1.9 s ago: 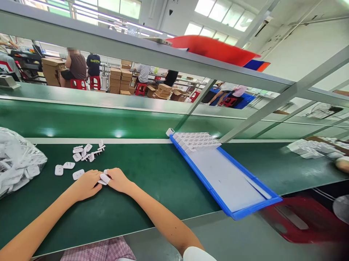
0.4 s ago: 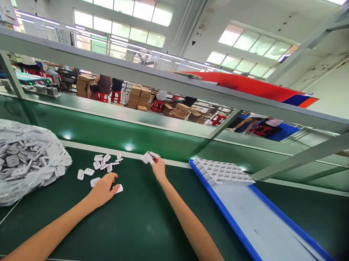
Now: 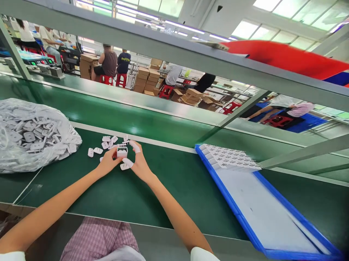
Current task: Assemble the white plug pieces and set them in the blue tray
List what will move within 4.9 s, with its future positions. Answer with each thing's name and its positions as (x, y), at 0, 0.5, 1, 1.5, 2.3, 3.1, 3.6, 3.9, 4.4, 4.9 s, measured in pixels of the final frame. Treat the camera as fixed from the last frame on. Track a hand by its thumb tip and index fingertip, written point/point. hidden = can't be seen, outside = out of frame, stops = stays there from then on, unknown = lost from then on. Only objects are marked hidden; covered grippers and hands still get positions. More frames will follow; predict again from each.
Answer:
white plug body: (122, 152) (123, 154) (127, 164) (128, 163) (127, 164) (128, 164) (127, 161) (134, 164) (133, 168) (134, 172)
white pronged plug cap: (124, 167) (135, 154) (130, 163) (129, 162) (133, 161) (129, 163) (127, 155) (132, 156) (130, 160) (132, 164)
left hand: (124, 156)/(124, 150) (126, 157)/(124, 153) (131, 170)/(130, 162) (132, 168)/(129, 159) (131, 169)/(131, 156) (131, 169)/(131, 160) (129, 157)/(128, 155) (131, 179)/(132, 156) (129, 176)/(128, 166) (133, 181)/(129, 173)
right hand: (125, 158)/(129, 141) (135, 156)/(135, 154) (133, 162)/(132, 162) (134, 161)/(133, 162) (137, 159)/(135, 162) (132, 161)/(132, 159) (121, 173)/(129, 154) (127, 173)/(132, 155) (126, 178)/(129, 159) (131, 173)/(130, 162)

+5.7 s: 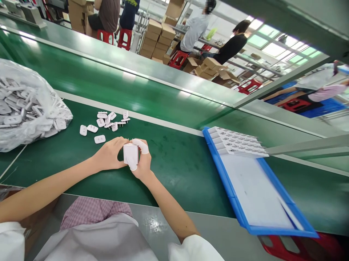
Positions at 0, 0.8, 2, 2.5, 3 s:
white plug body: (130, 154) (131, 156) (132, 156) (203, 152) (248, 168)
white pronged plug cap: (130, 144) (132, 147) (134, 144) (216, 150) (256, 168)
left hand: (129, 157)/(130, 148) (131, 165)/(130, 154) (127, 157)/(135, 144) (133, 167)/(144, 157) (132, 160)/(136, 160)
right hand: (125, 158)/(132, 142) (132, 154)/(132, 147) (134, 152)/(135, 142) (205, 151)/(214, 151) (246, 165)/(253, 166)

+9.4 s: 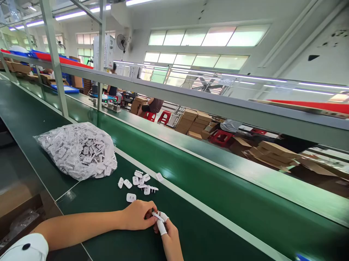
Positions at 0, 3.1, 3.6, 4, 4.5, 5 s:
white pronged plug cap: (157, 216) (154, 210) (155, 215) (154, 215) (156, 220) (156, 217)
right hand: (156, 217)/(153, 216) (157, 215)/(152, 216) (160, 212)/(156, 221) (153, 216)/(153, 217) (158, 212)/(158, 223) (156, 215)/(157, 223)

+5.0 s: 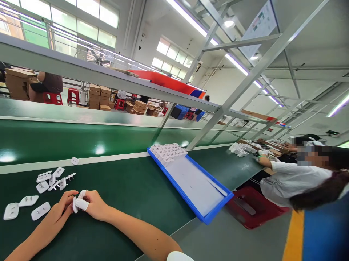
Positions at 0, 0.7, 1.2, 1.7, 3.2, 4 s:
left hand: (75, 202)/(78, 193) (78, 204)/(76, 208) (76, 203)/(77, 204) (75, 200)/(70, 211) (75, 208)/(77, 206) (77, 206)/(78, 210)
right hand: (73, 203)/(78, 207) (76, 198)/(84, 207) (74, 199)/(81, 207) (75, 199)/(81, 207) (79, 198)/(82, 207) (79, 196)/(82, 207)

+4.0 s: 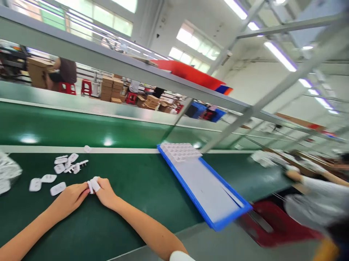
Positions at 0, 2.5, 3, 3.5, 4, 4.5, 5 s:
white pronged plug cap: (90, 187) (81, 192) (87, 187) (81, 188) stops
smartphone: (145, 61) (145, 61) (125, 101) (106, 142) (86, 184) (82, 183) (83, 183)
left hand: (89, 189)/(89, 193) (85, 187)/(80, 193) (86, 182)/(86, 185) (81, 184)/(83, 183) (67, 179)/(88, 173) (67, 171)/(85, 172) (67, 172)/(86, 172)
right hand: (91, 180)/(94, 191) (114, 200)/(112, 185) unknown

